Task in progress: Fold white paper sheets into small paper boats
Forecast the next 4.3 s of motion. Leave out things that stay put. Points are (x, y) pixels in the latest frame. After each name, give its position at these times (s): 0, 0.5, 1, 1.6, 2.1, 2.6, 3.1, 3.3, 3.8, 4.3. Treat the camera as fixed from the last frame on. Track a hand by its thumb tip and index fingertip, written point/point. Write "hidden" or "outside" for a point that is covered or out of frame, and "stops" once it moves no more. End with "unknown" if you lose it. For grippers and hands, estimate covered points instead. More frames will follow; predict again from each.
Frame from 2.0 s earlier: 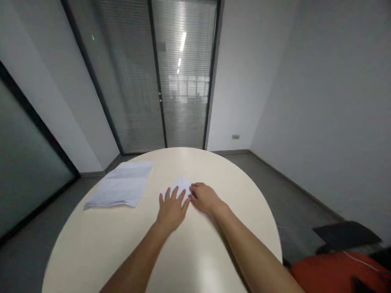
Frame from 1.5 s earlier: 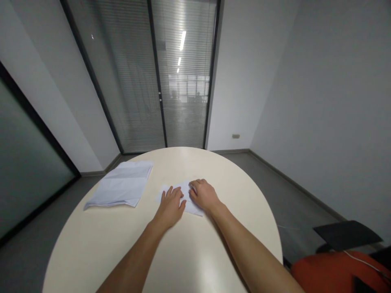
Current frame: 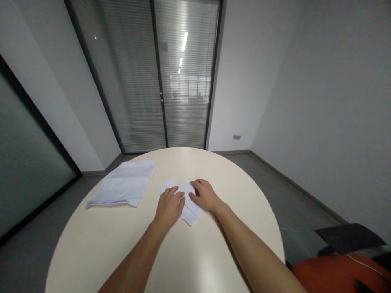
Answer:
folded white paper sheet: (185, 200) (181, 196) (181, 193) (181, 187) (184, 185) (187, 184) (186, 183) (186, 186) (188, 193) (189, 199)
left hand: (183, 197)/(184, 194) (188, 199)/(183, 192) (186, 200)/(185, 196) (182, 196)/(183, 195) (179, 191)/(181, 195) (176, 189)/(177, 189) (172, 185)/(171, 183) (172, 184)/(171, 182) (178, 193)/(178, 185) (188, 201)/(192, 197)
right hand: (191, 194)/(190, 184) (194, 187)/(192, 188) (196, 186)/(190, 186) (191, 194)/(188, 191) (194, 191)/(191, 184) (197, 184)/(195, 183) (201, 180)/(199, 173) (202, 179)/(200, 170) (203, 183)/(200, 174) (189, 193)/(182, 187)

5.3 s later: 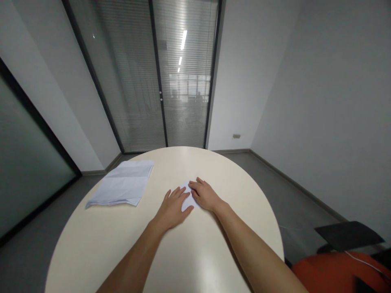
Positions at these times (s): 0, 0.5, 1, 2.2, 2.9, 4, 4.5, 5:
left hand: (191, 206)/(191, 194) (184, 200)/(184, 191) (184, 200)/(183, 190) (186, 198)/(184, 192) (185, 201)/(184, 190) (185, 201)/(184, 190) (185, 201)/(184, 190) (185, 198)/(183, 188)

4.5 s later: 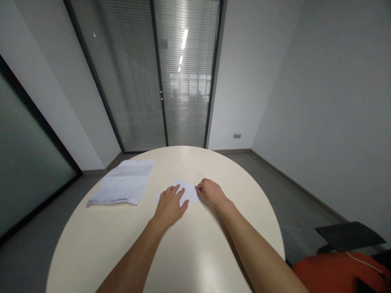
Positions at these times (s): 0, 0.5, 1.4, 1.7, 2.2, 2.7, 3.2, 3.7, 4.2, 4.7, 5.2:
left hand: (186, 200)/(184, 189) (185, 197)/(183, 187) (169, 191)/(163, 184) (166, 190)/(162, 188) (164, 190)/(163, 190) (166, 189)/(166, 188) (167, 191)/(170, 192) (168, 194)/(170, 194) (174, 196)/(176, 196) (181, 199)/(177, 195) (179, 199)/(177, 197)
right hand: (200, 190)/(198, 194) (193, 196)/(196, 191) (198, 189)/(197, 190) (199, 190)/(197, 190) (199, 189)/(197, 190) (199, 190)/(196, 190) (197, 192)/(195, 187) (196, 192)/(195, 186) (192, 194)/(194, 183) (190, 197)/(194, 184) (189, 198)/(193, 186)

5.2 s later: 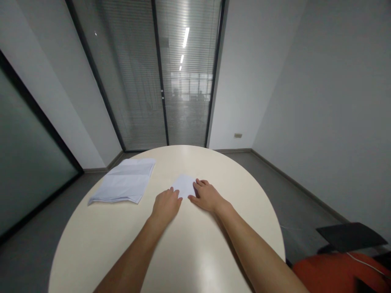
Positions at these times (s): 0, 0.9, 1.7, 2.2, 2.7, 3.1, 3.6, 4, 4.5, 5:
left hand: (180, 198)/(177, 197) (178, 198)/(178, 194) (178, 193)/(176, 195) (173, 189)/(173, 193) (172, 189)/(172, 191) (172, 187)/(173, 188) (171, 188)/(173, 187) (169, 189)/(173, 183) (170, 189)/(175, 186) (165, 190)/(170, 186)
right hand: (190, 197)/(193, 186) (189, 198)/(191, 188) (188, 193)/(192, 190) (193, 188)/(192, 187) (200, 186)/(197, 181) (199, 185)/(199, 180) (200, 184)/(199, 178) (203, 183)/(201, 176) (177, 202)/(177, 188) (191, 192)/(194, 181)

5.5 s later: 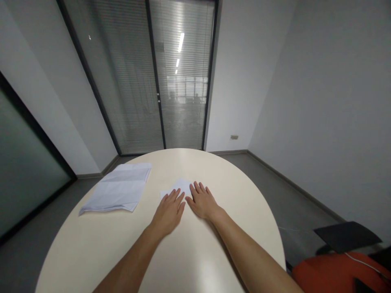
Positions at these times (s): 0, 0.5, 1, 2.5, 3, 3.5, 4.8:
folded white paper sheet: (182, 189) (178, 192) (180, 200) (180, 197) (182, 196) stops
left hand: (183, 203)/(184, 194) (179, 200)/(176, 192) (174, 203)/(176, 194) (182, 208)/(186, 201) (182, 207)/(185, 202) (182, 208)/(187, 206) (173, 199)/(176, 193)
right hand: (187, 197)/(191, 185) (187, 195)/(190, 200) (190, 195)/(185, 191) (192, 205)/(187, 204) (193, 197)/(187, 197) (192, 201)/(184, 196) (192, 192)/(189, 193)

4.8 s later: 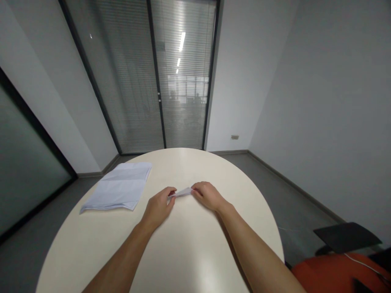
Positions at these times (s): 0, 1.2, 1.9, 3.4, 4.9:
left hand: (173, 198)/(176, 192) (181, 203)/(184, 195) (179, 204)/(183, 194) (181, 208)/(187, 195) (188, 206)/(186, 193)
right hand: (192, 191)/(190, 192) (196, 189)/(194, 182) (185, 201)/(183, 190) (188, 197)/(188, 186) (200, 188)/(197, 188)

